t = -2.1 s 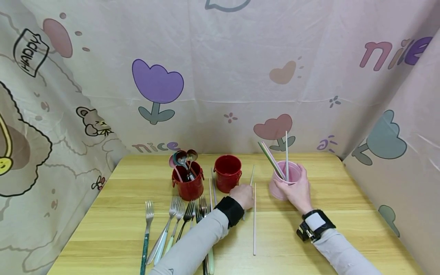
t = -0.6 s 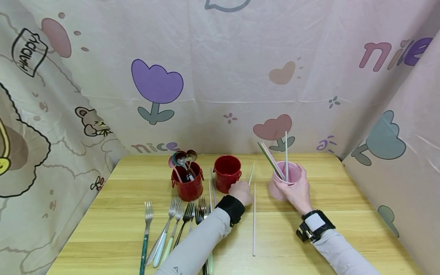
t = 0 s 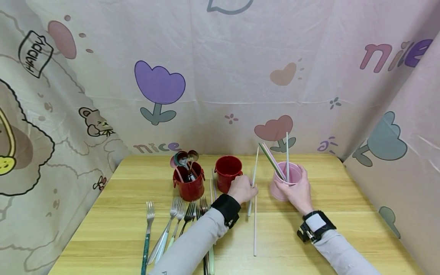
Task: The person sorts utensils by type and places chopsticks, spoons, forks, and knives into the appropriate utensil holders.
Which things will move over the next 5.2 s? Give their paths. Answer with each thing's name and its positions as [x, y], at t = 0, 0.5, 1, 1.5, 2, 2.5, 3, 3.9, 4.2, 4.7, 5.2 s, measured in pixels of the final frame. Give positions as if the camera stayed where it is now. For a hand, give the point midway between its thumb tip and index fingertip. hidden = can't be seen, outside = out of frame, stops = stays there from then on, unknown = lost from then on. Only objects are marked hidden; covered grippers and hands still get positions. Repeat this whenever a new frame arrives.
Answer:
pale green chopstick: [254, 181] [251, 156] [256, 138] [267, 139] [276, 156] [275, 163] [275, 163] hidden hidden hidden hidden
left hand: [249, 191] [250, 167] [258, 150] [270, 149] [274, 160] [264, 171] [256, 177] [254, 209] [254, 213] stops

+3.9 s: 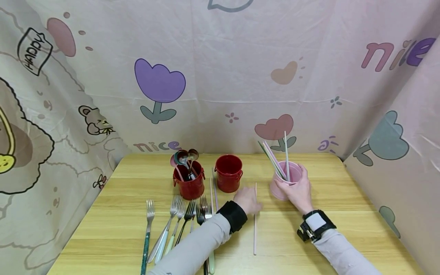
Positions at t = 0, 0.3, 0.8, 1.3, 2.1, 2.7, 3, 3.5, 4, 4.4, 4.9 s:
pink chopstick: [255, 218] [255, 218] [253, 219] [252, 219] [253, 214] [257, 191] [256, 174] [254, 147] [266, 144] [273, 156] [275, 161]
left hand: [254, 208] [254, 212] [253, 214] [253, 214] [254, 213] [254, 189] [253, 173] [255, 151] [267, 150] [271, 158] [268, 173]

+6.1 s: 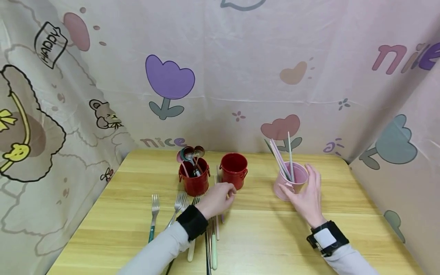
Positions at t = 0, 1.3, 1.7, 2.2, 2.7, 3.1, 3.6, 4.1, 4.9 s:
purple chopstick: [220, 191] [220, 191] [220, 191] [220, 197] [222, 198] [223, 196] [221, 186] [221, 170] [248, 153]
pink chopstick: [217, 216] [217, 216] [216, 207] stops
left hand: [231, 196] [217, 202] [218, 203] [218, 203] [220, 202] [220, 200] [219, 194] [221, 181] [248, 164]
right hand: [290, 177] [250, 200] [252, 201] [253, 202] [253, 203] [256, 203] [258, 202] [267, 196] [291, 180]

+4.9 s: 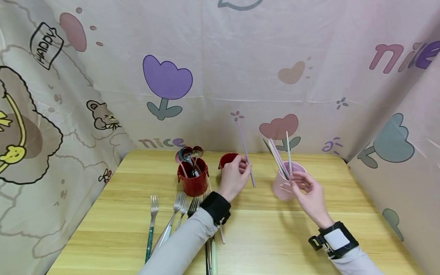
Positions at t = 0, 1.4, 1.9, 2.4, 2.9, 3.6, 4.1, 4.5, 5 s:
purple chopstick: [246, 154] [274, 149] [275, 159] stops
pink chopstick: [212, 198] [212, 198] [212, 198] [212, 198] [212, 198] [212, 198] [212, 198] [221, 216] [222, 216]
left hand: [247, 164] [275, 162] [270, 171] [253, 178] [236, 185] [212, 195] [212, 200] [217, 205] [217, 202]

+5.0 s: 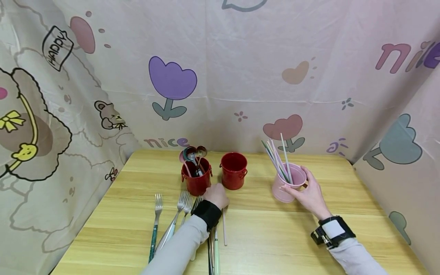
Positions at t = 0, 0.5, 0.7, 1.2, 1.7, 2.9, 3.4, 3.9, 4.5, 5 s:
pink chopstick: [223, 212] [223, 211] [224, 211] [226, 203] [226, 183] [276, 148] [280, 159] hidden hidden hidden
left hand: [220, 202] [222, 202] [221, 201] [221, 191] [221, 177] [273, 148] [279, 161] [261, 170] [226, 186] [199, 197]

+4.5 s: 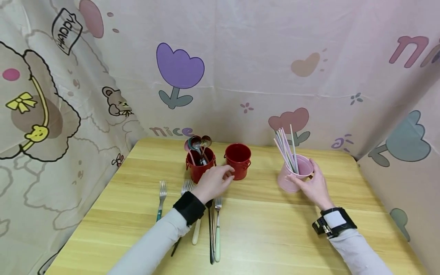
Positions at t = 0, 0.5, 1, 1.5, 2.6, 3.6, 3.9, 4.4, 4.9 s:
black fork: [176, 246] [176, 246] [176, 246] [176, 246] [185, 212] [226, 135] [232, 133] [243, 142] [246, 148]
left hand: [230, 177] [202, 186] [179, 201] [183, 210] [183, 212] [225, 134] [230, 131] [240, 144] [238, 150]
right hand: [300, 168] [304, 167] [269, 167] [248, 160] [239, 164] [234, 157] [234, 157] [239, 163] [240, 163]

